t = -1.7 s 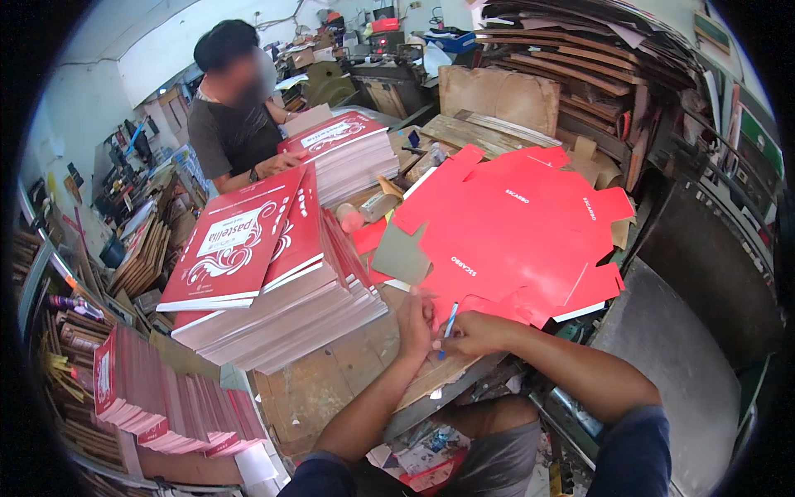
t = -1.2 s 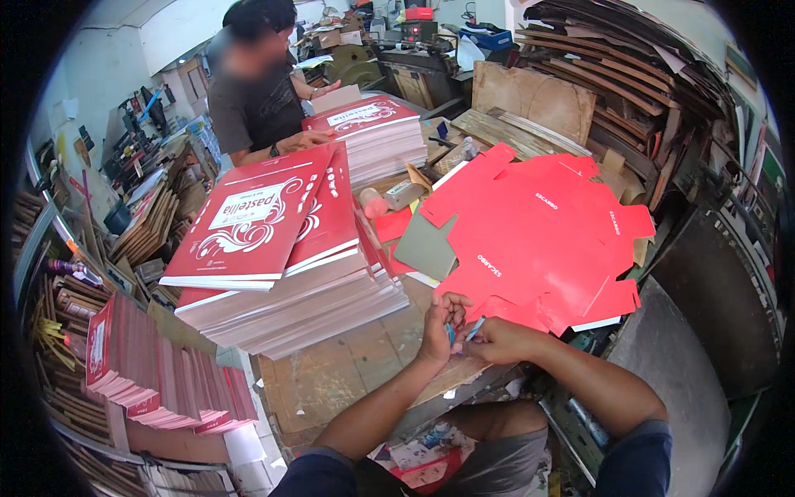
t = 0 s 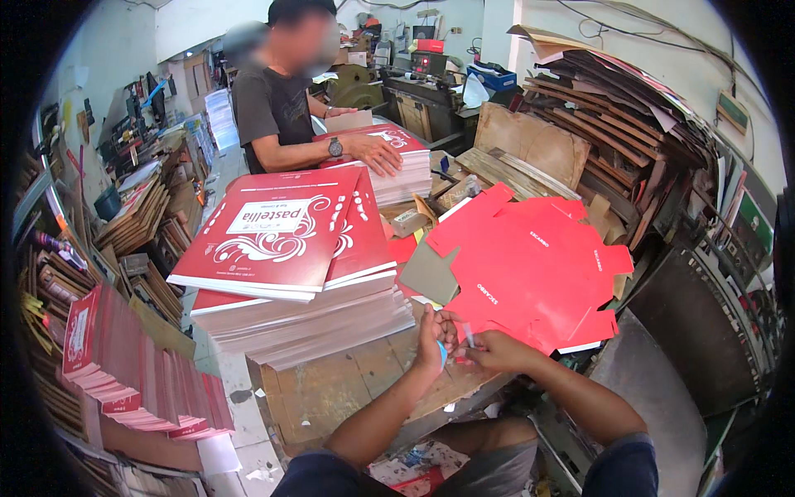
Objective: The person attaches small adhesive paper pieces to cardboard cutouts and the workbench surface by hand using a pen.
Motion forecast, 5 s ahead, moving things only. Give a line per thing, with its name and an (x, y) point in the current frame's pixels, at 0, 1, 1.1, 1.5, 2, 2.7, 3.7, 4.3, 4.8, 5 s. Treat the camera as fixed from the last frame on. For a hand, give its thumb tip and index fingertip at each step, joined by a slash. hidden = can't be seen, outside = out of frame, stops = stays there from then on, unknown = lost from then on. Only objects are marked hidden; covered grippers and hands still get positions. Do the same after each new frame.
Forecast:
blue and white pen: (470, 337) (445, 348) (444, 348) (449, 328) (454, 317) (458, 310) (459, 314) stops
small white and teal adhesive paper: (442, 354) (442, 342) (441, 342) (438, 337) (448, 333) (446, 325) (442, 314) stops
left hand: (424, 306)/(456, 319) (422, 312)/(455, 318) (420, 312)/(454, 318) (427, 314)/(447, 316) (442, 320)/(451, 318) (438, 317)/(448, 316) outside/(629, 426) outside/(578, 486) outside outside
right hand: (465, 355)/(461, 354) (449, 361)/(451, 355) (449, 361)/(451, 354) (453, 344)/(458, 340) (456, 330)/(460, 328) (454, 317)/(462, 324) (454, 318)/(458, 327) stops

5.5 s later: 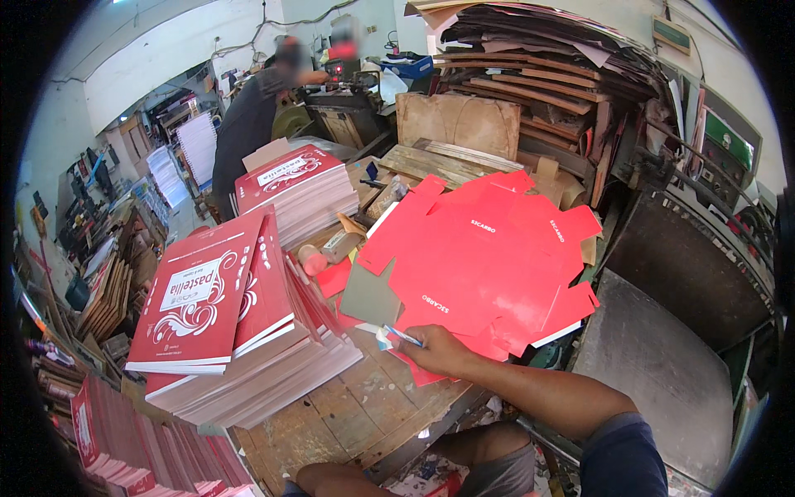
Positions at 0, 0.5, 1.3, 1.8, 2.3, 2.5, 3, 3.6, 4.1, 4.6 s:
blue and white pen: (405, 337) (405, 346) (402, 337) (410, 317) (406, 332) (406, 332) (405, 333) (407, 333) (391, 329) (375, 308)
small white and teal adhesive paper: (385, 339) (390, 363) (386, 349) (397, 323) (394, 328) (394, 327) (392, 329) (393, 331) hidden hidden
left hand: outside outside outside/(498, 457) (403, 326)/(394, 310) (394, 326)/(395, 319) (395, 328)/(393, 318) (392, 329)/(390, 319) (393, 328)/(391, 318) (389, 327)/(382, 321) (356, 310)/(363, 304)
right hand: (398, 344)/(404, 351) (405, 365)/(409, 359) (404, 349)/(409, 349) (409, 328)/(415, 327) (406, 345)/(412, 340) (407, 345)/(411, 340) (406, 346)/(409, 340) (408, 346)/(410, 339) (405, 339)/(408, 333) (380, 332)/(386, 326)

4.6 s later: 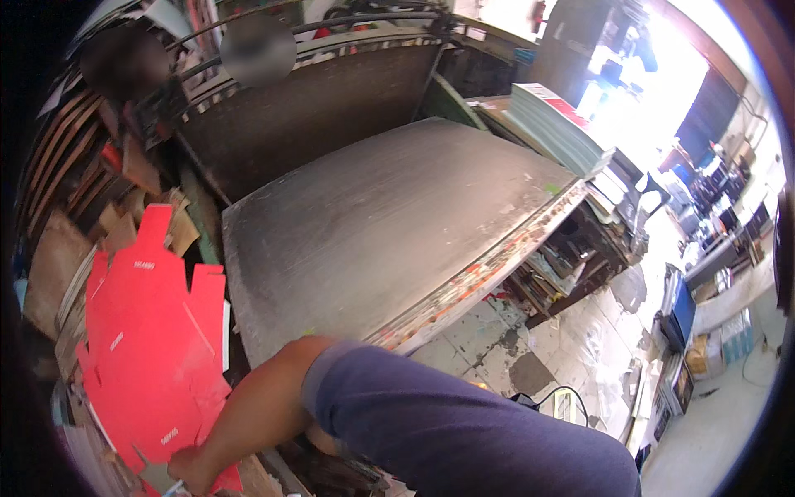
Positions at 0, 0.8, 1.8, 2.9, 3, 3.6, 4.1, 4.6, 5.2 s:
blue and white pen: (174, 488) (157, 452) (170, 443) (189, 437) (188, 435) (185, 442) (182, 431) (191, 443) (200, 454)
small white and teal adhesive paper: hidden (184, 478) (190, 454) (197, 447) (194, 445) (194, 453) (191, 442) (193, 446) (201, 460)
left hand: outside/(179, 483) (197, 489)/(187, 491) (201, 459)/(189, 452) (202, 452)/(199, 441) (203, 453)/(198, 442) (193, 454)/(191, 446) (191, 447)/(190, 442) (192, 445)/(193, 439) (200, 451)/(195, 446)
right hand: (196, 492)/(192, 483) (179, 471)/(169, 457) (185, 454)/(182, 448) (198, 447)/(198, 442) (197, 446)/(196, 442) (190, 448)/(181, 447) (189, 438)/(182, 438) (193, 443)/(183, 446) (202, 453)/(191, 451)

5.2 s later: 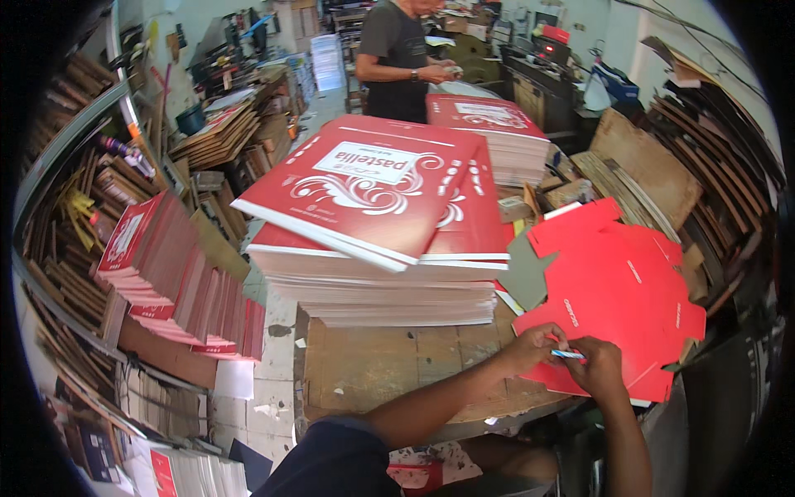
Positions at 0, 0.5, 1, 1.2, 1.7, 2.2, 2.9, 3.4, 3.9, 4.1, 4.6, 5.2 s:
blue and white pen: (568, 354) (551, 348) (527, 310) (538, 309) hidden hidden hidden (576, 330) (580, 328) (581, 328) (586, 327) (590, 325)
small white and teal adhesive paper: (555, 347) (551, 338) hidden hidden hidden hidden hidden (556, 330) (556, 331) (557, 334) stops
left hand: (563, 349)/(564, 343) (549, 337)/(551, 338) (506, 310)/(521, 304) (515, 305)/(515, 293) (558, 329)/(558, 315) (561, 333)/(561, 320) (554, 330)/(555, 318) (547, 341)/(544, 337) (546, 344)/(545, 340) (548, 346)/(545, 344) stops
right hand: (568, 357)/(571, 345) (561, 357)/(565, 332) (531, 334)/(538, 319) (534, 329)/(542, 320) (544, 317)/(551, 311) (543, 316)/(543, 309) (533, 313)/(534, 303) (566, 338)/(567, 335) (562, 337)/(561, 333) (562, 337)/(560, 334) (564, 335)/(560, 335) (569, 332)/(562, 332)

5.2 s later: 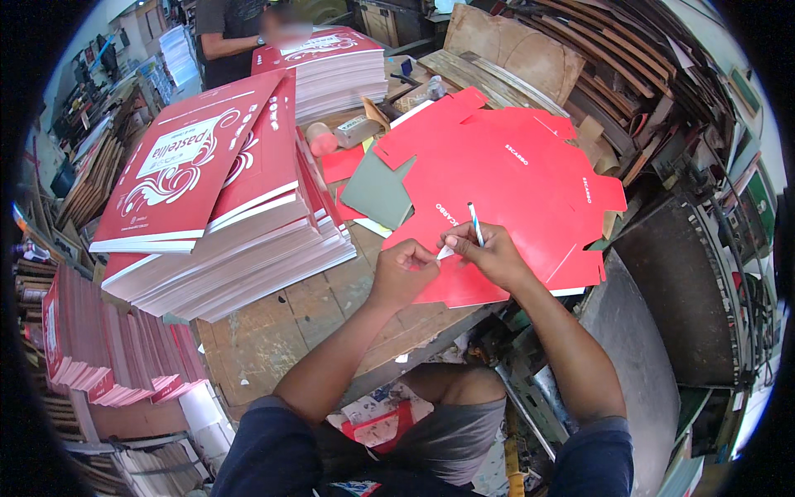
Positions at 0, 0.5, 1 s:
left hand: (435, 265)/(432, 262) (435, 264)/(430, 261) (442, 255)/(435, 245)

